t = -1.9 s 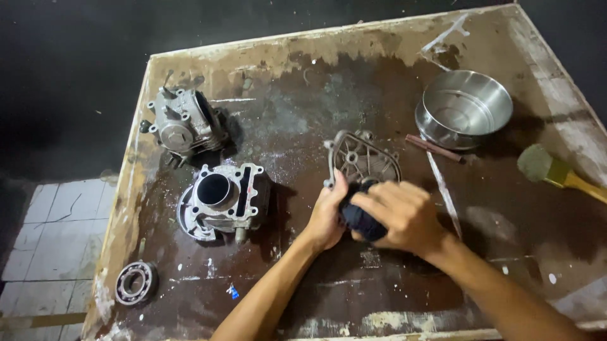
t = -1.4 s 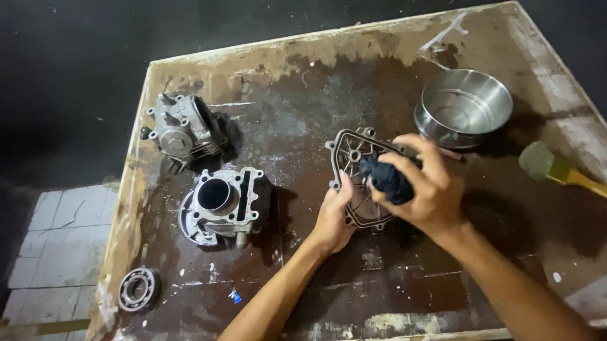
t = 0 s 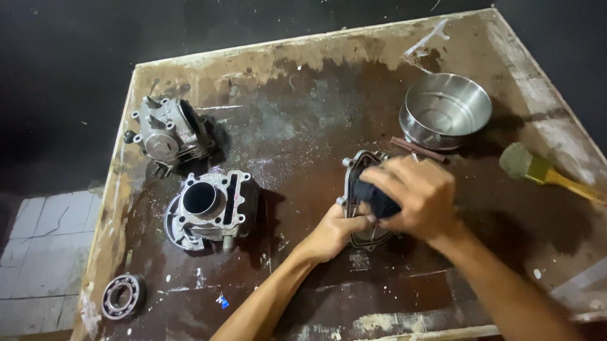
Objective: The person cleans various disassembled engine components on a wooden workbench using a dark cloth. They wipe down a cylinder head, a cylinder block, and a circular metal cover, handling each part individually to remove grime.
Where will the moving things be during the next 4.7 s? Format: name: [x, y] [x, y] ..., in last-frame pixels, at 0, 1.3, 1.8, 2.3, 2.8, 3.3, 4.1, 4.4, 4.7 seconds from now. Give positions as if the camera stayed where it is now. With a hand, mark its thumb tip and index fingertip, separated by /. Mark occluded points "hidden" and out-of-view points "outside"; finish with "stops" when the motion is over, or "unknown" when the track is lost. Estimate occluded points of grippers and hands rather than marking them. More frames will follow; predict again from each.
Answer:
gray metal engine cover: [370, 199] [380, 203] [377, 200] [381, 197] [380, 201] [368, 192] [332, 170] [333, 171] [328, 168]
dark cloth: [375, 192] [381, 199] [375, 215] [397, 178] [385, 201] [372, 206] [377, 180] [369, 200] [369, 193]
left hand: [370, 221]/[373, 213] [376, 229]/[382, 219] [371, 232]/[381, 214] [374, 231]/[382, 218] [377, 227]/[383, 197] [362, 218]/[365, 172] [301, 169]/[336, 161] [294, 169]/[337, 159] [297, 169]/[331, 159]
right hand: [357, 203]/[367, 178] [365, 209]/[363, 186] [374, 204]/[379, 174] [373, 199]/[382, 166] [370, 218]/[368, 193] [371, 204]/[374, 171] [371, 206]/[364, 177] [358, 229]/[355, 190] [355, 220]/[357, 183]

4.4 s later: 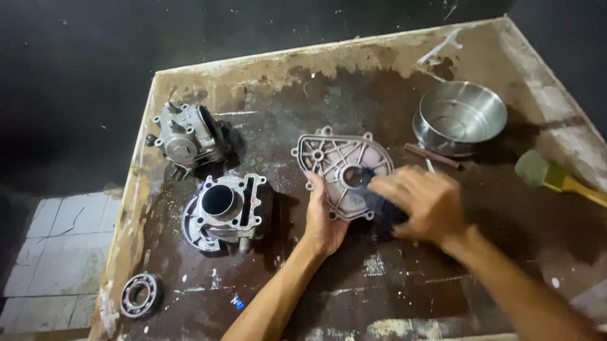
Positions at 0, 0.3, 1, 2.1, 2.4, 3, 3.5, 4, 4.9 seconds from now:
gray metal engine cover: [345, 173] [341, 169] [349, 173] [353, 180] [389, 181] [402, 187] [376, 171] [376, 172] [384, 176]
dark cloth: [381, 202] [380, 196] [394, 180] [384, 196] [413, 182] [423, 179] [434, 176] [397, 169] [416, 152]
left hand: [307, 170]/[350, 161] [311, 170]/[343, 161] [320, 175]/[347, 169] [319, 175]/[361, 171] [357, 193]/[382, 160] [369, 178]/[362, 161] [327, 171]/[359, 161] [333, 177]/[352, 166] [344, 173]/[373, 165]
right hand: [370, 230]/[368, 192] [366, 222]/[368, 186] [370, 204]/[377, 181] [377, 190]/[386, 167] [394, 188]/[387, 179] [423, 159]/[397, 157] [453, 157]/[465, 143] [382, 171]/[395, 151] [387, 182]/[401, 151]

